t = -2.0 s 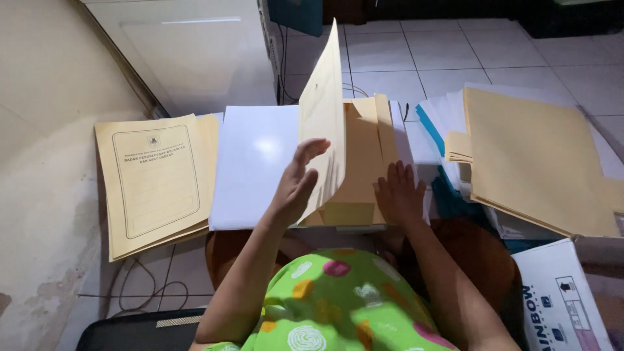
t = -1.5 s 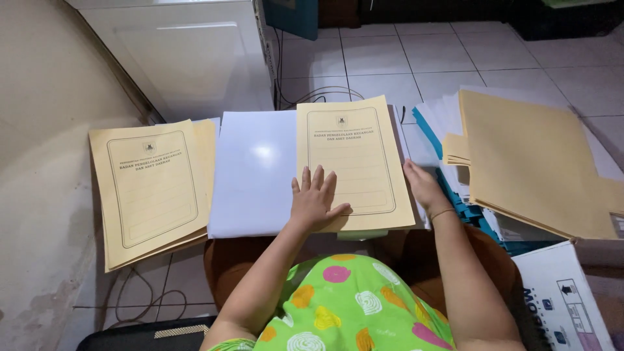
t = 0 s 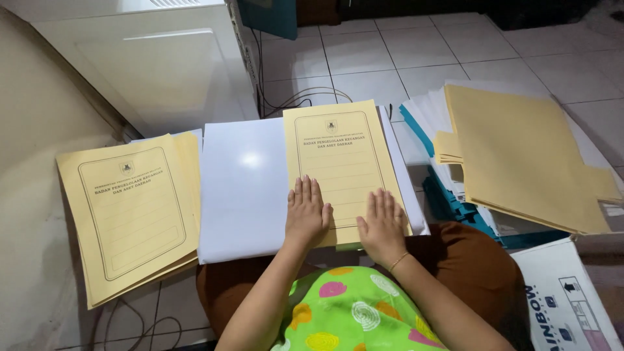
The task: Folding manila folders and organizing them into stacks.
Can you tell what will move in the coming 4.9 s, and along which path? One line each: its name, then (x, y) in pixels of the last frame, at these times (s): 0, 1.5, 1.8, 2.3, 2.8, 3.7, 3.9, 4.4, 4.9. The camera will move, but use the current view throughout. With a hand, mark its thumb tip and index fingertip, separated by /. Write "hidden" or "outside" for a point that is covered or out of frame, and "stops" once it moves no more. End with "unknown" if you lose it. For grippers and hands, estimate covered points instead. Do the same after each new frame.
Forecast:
right hand: (359, 218)/(369, 195) (360, 165)/(368, 148) (352, 215)/(362, 192) (369, 213)/(378, 190) (348, 121)/(357, 108) (335, 222)/(337, 197) (348, 222)/(352, 199) (360, 167)/(369, 150) (351, 126)/(361, 110)

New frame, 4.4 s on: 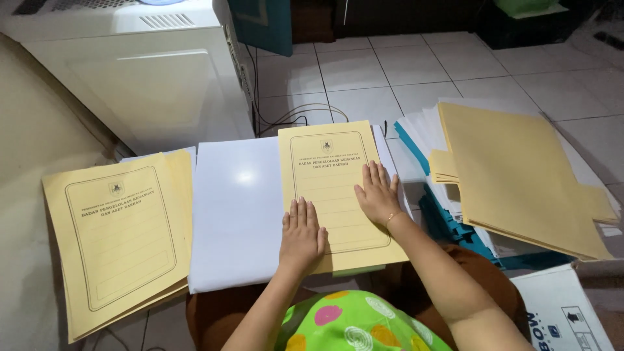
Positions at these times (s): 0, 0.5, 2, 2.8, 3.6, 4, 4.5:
left hand: (323, 229)/(310, 205) (321, 226)/(306, 202) (323, 228)/(310, 204) (323, 226)/(310, 202) (323, 224)/(310, 200) (326, 205)/(303, 185) (313, 146)/(290, 132)
right hand: (356, 185)/(365, 167) (347, 143)/(357, 126) (356, 175)/(365, 157) (365, 220)/(374, 198) (367, 219)/(375, 197) (365, 210)/(373, 188) (365, 209)/(373, 186)

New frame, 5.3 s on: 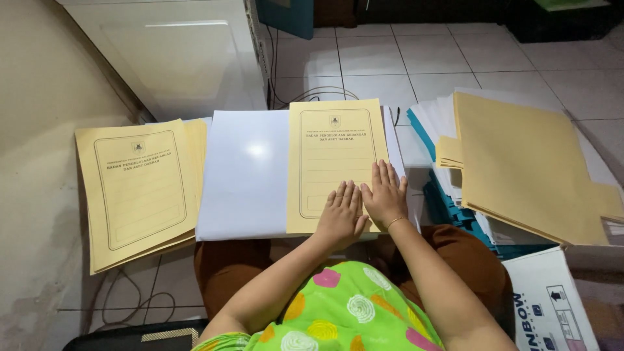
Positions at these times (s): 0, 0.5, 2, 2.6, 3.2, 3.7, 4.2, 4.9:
left hand: (366, 217)/(354, 188) (324, 197)/(301, 177) (368, 222)/(357, 191) (318, 158)/(299, 141) (321, 141)/(305, 124) (343, 212)/(326, 188) (334, 202)/(313, 179) (318, 129)/(300, 114)

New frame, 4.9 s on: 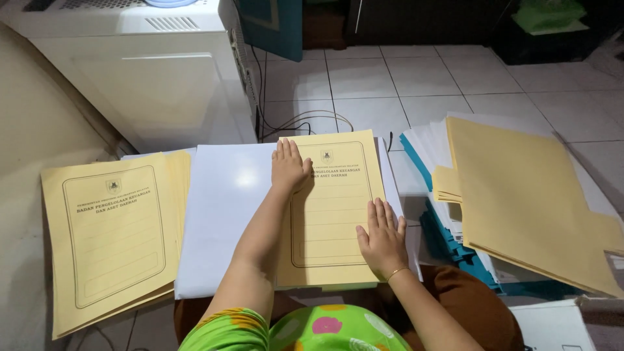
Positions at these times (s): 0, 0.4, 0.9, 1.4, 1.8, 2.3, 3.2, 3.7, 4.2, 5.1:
left hand: (311, 162)/(292, 145) (312, 226)/(296, 202) (364, 268)/(350, 233) (312, 211)/(288, 190) (311, 159)/(290, 141) (311, 239)/(291, 215) (320, 246)/(306, 220) (320, 252)/(307, 226) (310, 243)/(291, 218) (285, 266)/(264, 245)
right hand: (359, 227)/(369, 205) (357, 227)/(369, 204) (357, 226)/(370, 203) (356, 229)/(368, 206) (357, 228)/(369, 205) (356, 228)/(369, 207) (336, 250)/(337, 225) (339, 255)/(342, 229) (340, 251)/(348, 224) (387, 263)/(396, 246)

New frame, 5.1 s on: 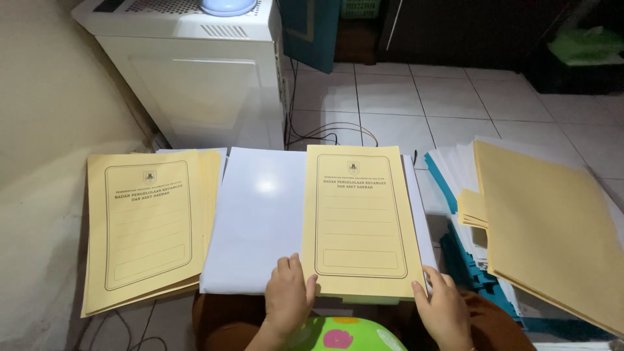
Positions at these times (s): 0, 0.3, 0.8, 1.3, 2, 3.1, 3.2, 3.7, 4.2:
manila folder with printed cover: (359, 216) (343, 217) (168, 221) (158, 221) (151, 217) stops
manila folder with flaps: (551, 229) (551, 229) (551, 229) (551, 229) (551, 229) (557, 210) (553, 213) (567, 222) (394, 208)
left hand: (314, 276)/(295, 253) (284, 283)/(282, 262) (102, 313)/(97, 289) (100, 309)/(92, 298) (331, 324)/(332, 328) (482, 196)/(456, 193) (474, 201)/(458, 197) (490, 185)/(489, 171) (361, 285)/(359, 276)
right hand: (417, 284)/(426, 268) (408, 290)/(403, 268) (226, 263)/(219, 256) (183, 295)/(190, 271) (408, 244)/(405, 233) (476, 245)/(500, 236) (483, 256)/(495, 241) (553, 278)/(550, 285) (441, 254)/(457, 223)

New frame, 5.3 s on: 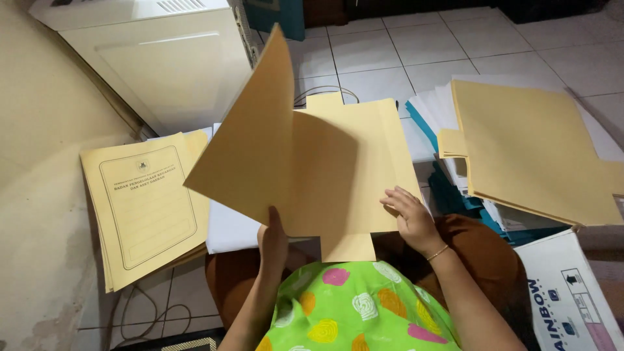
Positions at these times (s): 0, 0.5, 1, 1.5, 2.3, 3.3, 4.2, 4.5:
manila folder with flaps: (327, 174) (306, 175) (302, 174) (294, 173) stops
left hand: (275, 202)/(284, 211) (276, 224)/(271, 233) (299, 198)/(281, 178) stops
right hand: (398, 211)/(380, 195) (377, 250)/(382, 207) (345, 217)/(338, 198) (345, 207)/(349, 186) (313, 207)/(319, 185) (361, 204)/(372, 183) (361, 121)/(376, 106) (376, 183)/(389, 165)

